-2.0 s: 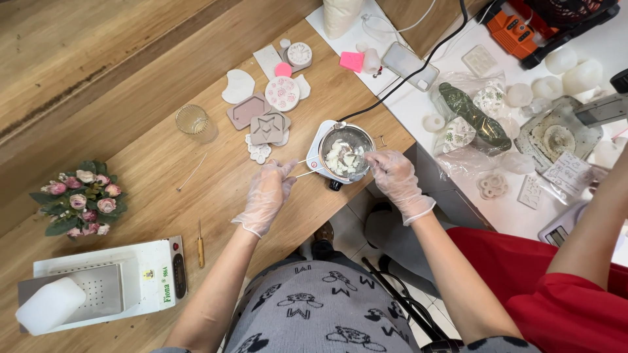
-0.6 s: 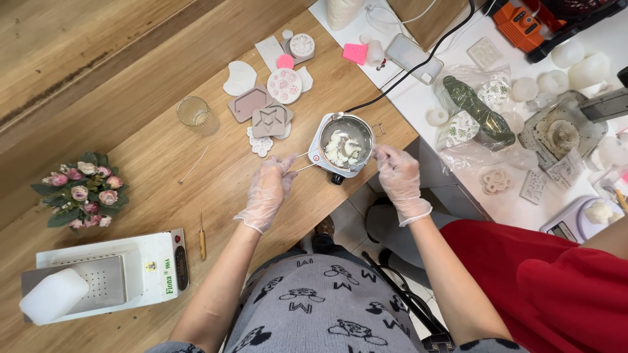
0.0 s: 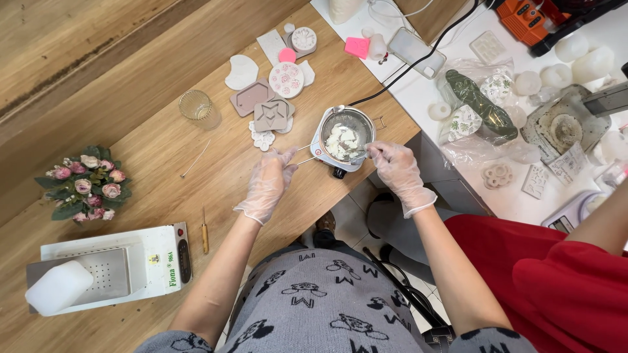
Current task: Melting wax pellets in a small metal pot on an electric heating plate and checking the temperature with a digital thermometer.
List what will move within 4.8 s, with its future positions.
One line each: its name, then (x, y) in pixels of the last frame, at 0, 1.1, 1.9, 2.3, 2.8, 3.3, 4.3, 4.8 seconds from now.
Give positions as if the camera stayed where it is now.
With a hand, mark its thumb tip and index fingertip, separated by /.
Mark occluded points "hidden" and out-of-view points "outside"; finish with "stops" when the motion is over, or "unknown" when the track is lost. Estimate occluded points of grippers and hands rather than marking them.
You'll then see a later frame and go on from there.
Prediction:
small metal stirring spoon: (359, 153) (356, 151) (366, 125) (354, 126) (354, 131) stops
right hand: (372, 147)/(368, 150) (368, 145)/(361, 144) (379, 134)/(371, 131) (371, 130)/(364, 127) (364, 130)/(359, 130) (358, 134)/(354, 135) (365, 129)/(359, 128) (363, 132)/(358, 132)

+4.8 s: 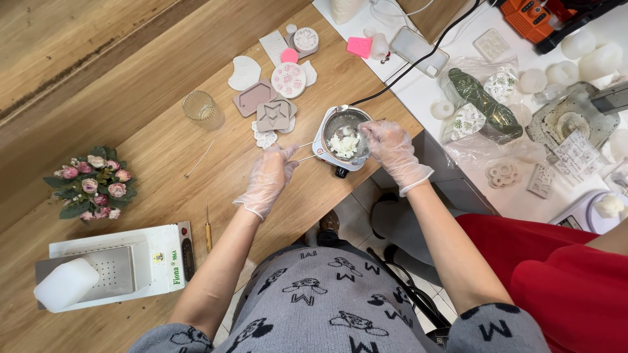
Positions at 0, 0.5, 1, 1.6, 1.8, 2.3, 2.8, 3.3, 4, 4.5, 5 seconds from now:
small metal stirring spoon: (356, 131) (353, 132) (362, 131) (354, 133) (353, 134) (352, 130) (347, 143) (351, 140) (370, 132) (362, 129) (369, 127)
left hand: (296, 168)/(298, 150) (296, 167)/(298, 148) (294, 171)/(285, 145) (293, 170)/(293, 153) stops
right hand: (365, 130)/(360, 131) (361, 132)/(357, 132) (379, 128)/(376, 128) (362, 135)/(357, 133) (359, 134)/(356, 133) (361, 135)/(354, 132) (358, 145)/(352, 143) (361, 142)/(355, 140) (377, 131)/(376, 131) (372, 129)/(367, 129) (383, 125)/(379, 125)

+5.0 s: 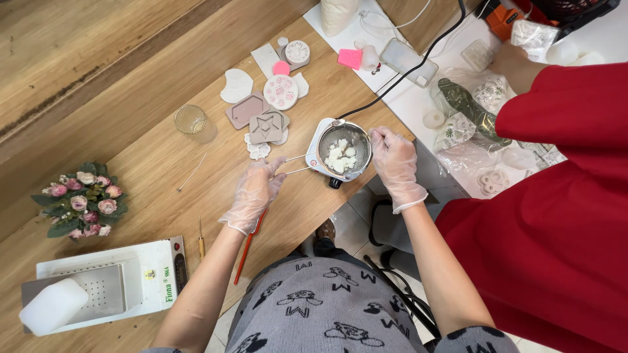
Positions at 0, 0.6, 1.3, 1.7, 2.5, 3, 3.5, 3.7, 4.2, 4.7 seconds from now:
small metal stirring spoon: (361, 137) (356, 150) (351, 145) (353, 142) (372, 142) (357, 142) (353, 149) (344, 162) (349, 156) (349, 159)
left hand: (284, 181)/(285, 164) (284, 180)/(284, 163) (286, 182)/(285, 164) (286, 182)/(285, 164) (283, 176)/(281, 159) (299, 178)/(302, 154) stops
right hand: (375, 136)/(370, 135) (369, 147)/(366, 147) (363, 142)/(360, 142) (368, 140)/(364, 140) (389, 143)/(382, 141) (370, 149)/(364, 146) (365, 154)/(359, 151) (359, 160)/(354, 157) stops

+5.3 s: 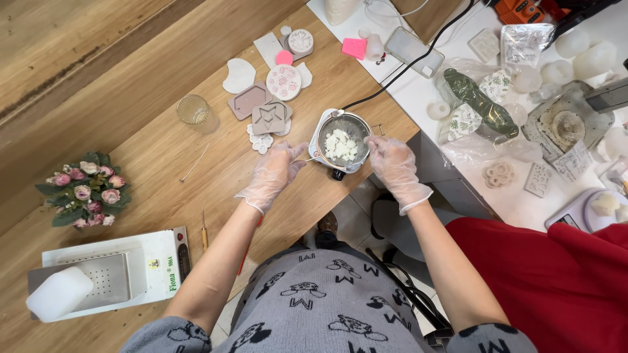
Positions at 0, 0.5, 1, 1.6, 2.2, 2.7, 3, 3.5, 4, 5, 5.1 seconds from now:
small metal stirring spoon: (361, 141) (364, 141) (358, 146) (356, 145) (355, 147) (352, 146) (352, 147) (351, 145) (351, 146) (346, 140) (341, 140)
right hand: (372, 142)/(369, 144) (374, 141)/(370, 141) (371, 143)/(368, 144) (365, 145)/(365, 148) (366, 147)/(366, 152) (363, 142)/(363, 148) (363, 143)/(365, 151) (358, 145)/(358, 151) (359, 145)/(360, 150) (356, 140)/(353, 144) (350, 141)/(347, 143)

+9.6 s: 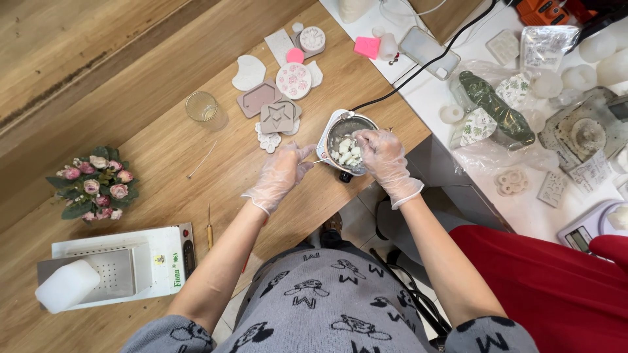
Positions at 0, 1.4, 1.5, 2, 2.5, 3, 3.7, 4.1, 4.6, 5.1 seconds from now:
small metal stirring spoon: (350, 136) (363, 134) (355, 134) (352, 137) (358, 135) (363, 136) (366, 137) (363, 139) stops
right hand: (359, 136)/(358, 141) (373, 134)/(368, 136) (367, 134)/(364, 139) (363, 137)/(361, 142) (374, 129)/(370, 132) (381, 139)/(379, 140) (381, 137)/(378, 138) (376, 138)/(374, 141) (372, 139)/(371, 143) (370, 137)/(368, 141)

